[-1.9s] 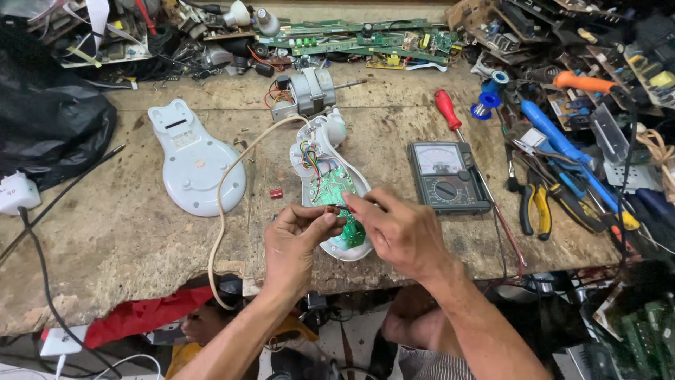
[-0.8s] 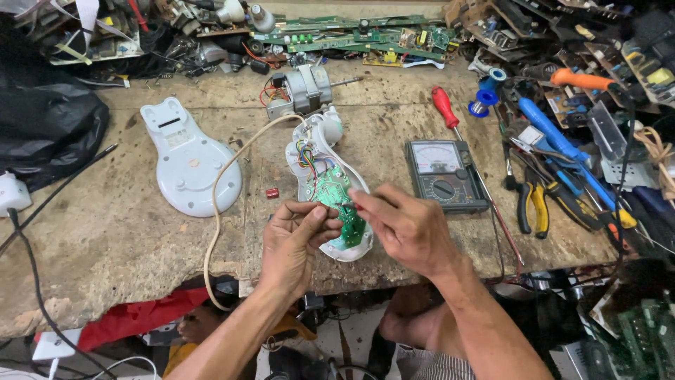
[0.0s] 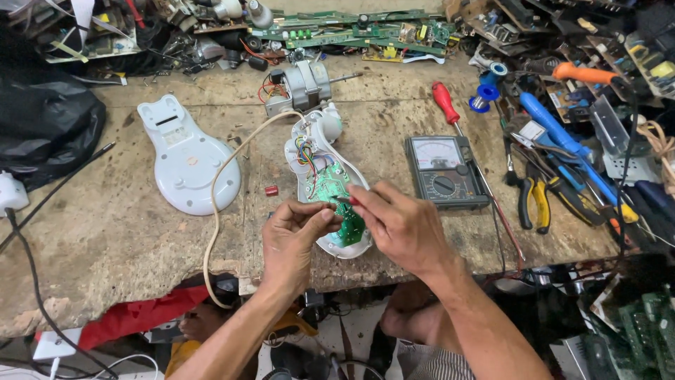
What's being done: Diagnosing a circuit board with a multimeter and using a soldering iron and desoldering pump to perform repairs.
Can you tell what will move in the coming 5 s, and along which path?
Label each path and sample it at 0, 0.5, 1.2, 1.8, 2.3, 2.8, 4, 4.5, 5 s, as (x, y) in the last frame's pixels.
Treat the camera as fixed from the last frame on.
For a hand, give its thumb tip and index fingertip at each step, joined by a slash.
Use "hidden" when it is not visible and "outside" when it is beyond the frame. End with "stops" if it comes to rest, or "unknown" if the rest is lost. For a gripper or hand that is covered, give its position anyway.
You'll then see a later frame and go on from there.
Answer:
left hand: (330, 210)/(320, 211) (326, 209)/(317, 205) (330, 211)/(314, 210) (323, 210)/(314, 215) (325, 211)/(322, 194) (327, 215)/(329, 198) stops

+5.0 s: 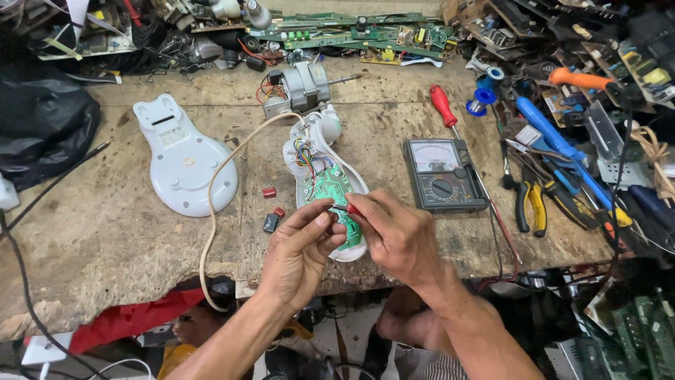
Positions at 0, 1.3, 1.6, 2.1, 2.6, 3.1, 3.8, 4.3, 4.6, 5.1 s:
left hand: (324, 218)/(330, 202) (325, 216)/(317, 211) (325, 215)/(315, 211) (332, 219)/(328, 205) (327, 217)/(325, 205) (321, 213)/(318, 200) (324, 213)/(336, 204) (321, 211)/(333, 199) (322, 213)/(333, 200) (322, 214)/(329, 201)

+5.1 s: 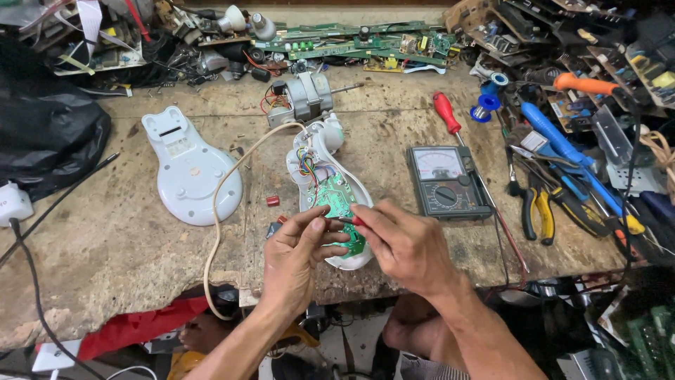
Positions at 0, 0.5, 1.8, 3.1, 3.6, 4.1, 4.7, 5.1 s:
left hand: (322, 223)/(329, 210) (331, 230)/(330, 211) (333, 232)/(331, 215) (330, 228)/(336, 208) stops

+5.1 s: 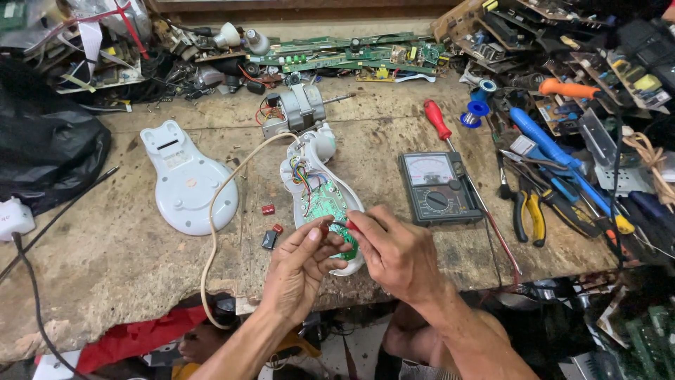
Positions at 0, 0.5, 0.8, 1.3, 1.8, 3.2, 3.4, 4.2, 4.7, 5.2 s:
left hand: (319, 232)/(332, 221) (328, 239)/(325, 219) (326, 236)/(320, 217) (321, 233)/(319, 220) (318, 231)/(320, 220) (311, 228)/(315, 220) (311, 229)/(317, 218) (312, 230)/(316, 219) (317, 233)/(325, 222) (313, 230)/(326, 218)
right hand: (356, 230)/(349, 213) (352, 231)/(349, 210) (349, 234)/(340, 222) (343, 236)/(337, 222) (347, 235)/(342, 221) (347, 235)/(341, 224) (354, 227)/(348, 214) (348, 235)/(342, 223) stops

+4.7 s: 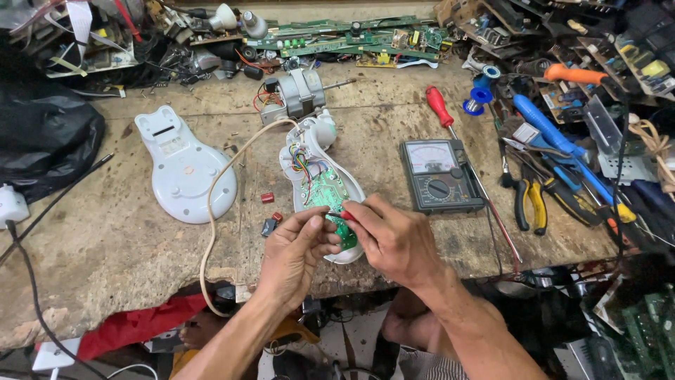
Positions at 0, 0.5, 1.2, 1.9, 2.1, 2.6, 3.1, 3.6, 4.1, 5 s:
red utility knife: (347, 215) (347, 213) (349, 208) (352, 214) (349, 214) (391, 195) (374, 182) (419, 213) stops
small red capacitor: hidden hidden hidden (315, 216) (318, 216) (307, 208) (305, 208) (327, 204) (344, 194) (343, 201)
long red-handled screwdriver: (452, 132) (452, 132) (452, 132) (452, 132) (452, 132) (452, 132) (465, 134) (469, 129) stops
left hand: (317, 220)/(326, 210) (314, 218)/(327, 205) (313, 218)/(323, 203) (320, 222)/(319, 204) (325, 223)/(322, 207) (308, 213)/(307, 199) (307, 213)/(303, 200) (327, 209)/(329, 196) (342, 199)/(344, 188) (339, 207)/(342, 194)
right hand: (349, 221)/(341, 208) (348, 219)/(342, 206) (351, 218)/(347, 206) (353, 221)/(348, 208) (352, 220)/(347, 208) (383, 205)/(386, 184) (380, 186)/(378, 178) (366, 216)/(362, 184) (360, 216)/(356, 183) (358, 220)/(353, 186)

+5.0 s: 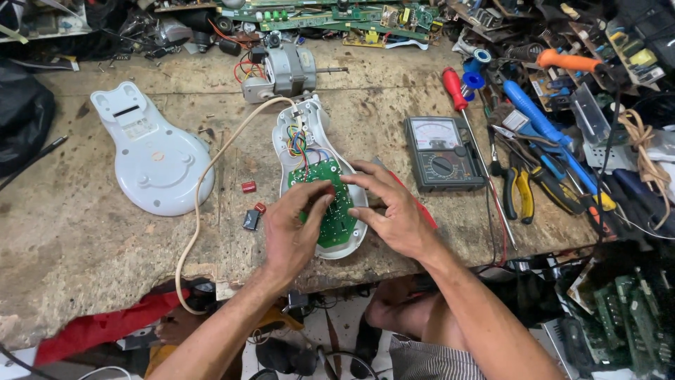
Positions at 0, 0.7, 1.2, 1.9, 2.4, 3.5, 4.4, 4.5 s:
small red capacitor: (331, 191) (336, 197) (339, 200) (331, 191) (334, 186) (332, 181) (341, 221) (338, 224)
left hand: (328, 198)/(331, 184) (332, 203)/(336, 189) (339, 209)/(337, 193) (331, 201)/(332, 185) (335, 194)/(334, 180) (333, 190)/(332, 175) (340, 230)/(340, 209) (337, 233)/(337, 213)
right hand: (348, 211)/(342, 175) (345, 195)/(341, 190) (347, 194)/(343, 189) (355, 194)/(349, 157) (360, 201)/(351, 158) (358, 203)/(349, 159) (388, 182)/(380, 150) (410, 167)/(404, 141)

